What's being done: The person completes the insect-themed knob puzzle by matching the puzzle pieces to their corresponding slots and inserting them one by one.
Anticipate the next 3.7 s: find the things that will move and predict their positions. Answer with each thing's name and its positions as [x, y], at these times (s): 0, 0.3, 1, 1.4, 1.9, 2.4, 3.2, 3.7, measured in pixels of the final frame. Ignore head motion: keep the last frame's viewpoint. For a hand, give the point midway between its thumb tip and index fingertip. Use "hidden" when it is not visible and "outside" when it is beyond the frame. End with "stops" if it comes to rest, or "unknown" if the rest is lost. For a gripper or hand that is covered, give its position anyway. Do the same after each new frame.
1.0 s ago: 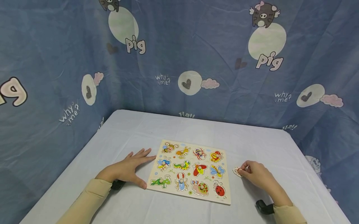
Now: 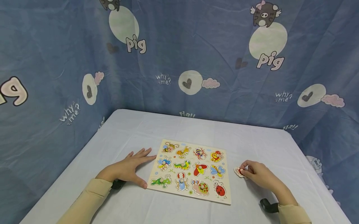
red ladybug puzzle piece: [240, 172] [240, 174] [231, 177] [225, 182] [219, 188] stops
right hand: [234, 170] [234, 171] [225, 175] [219, 179] [213, 185] stops

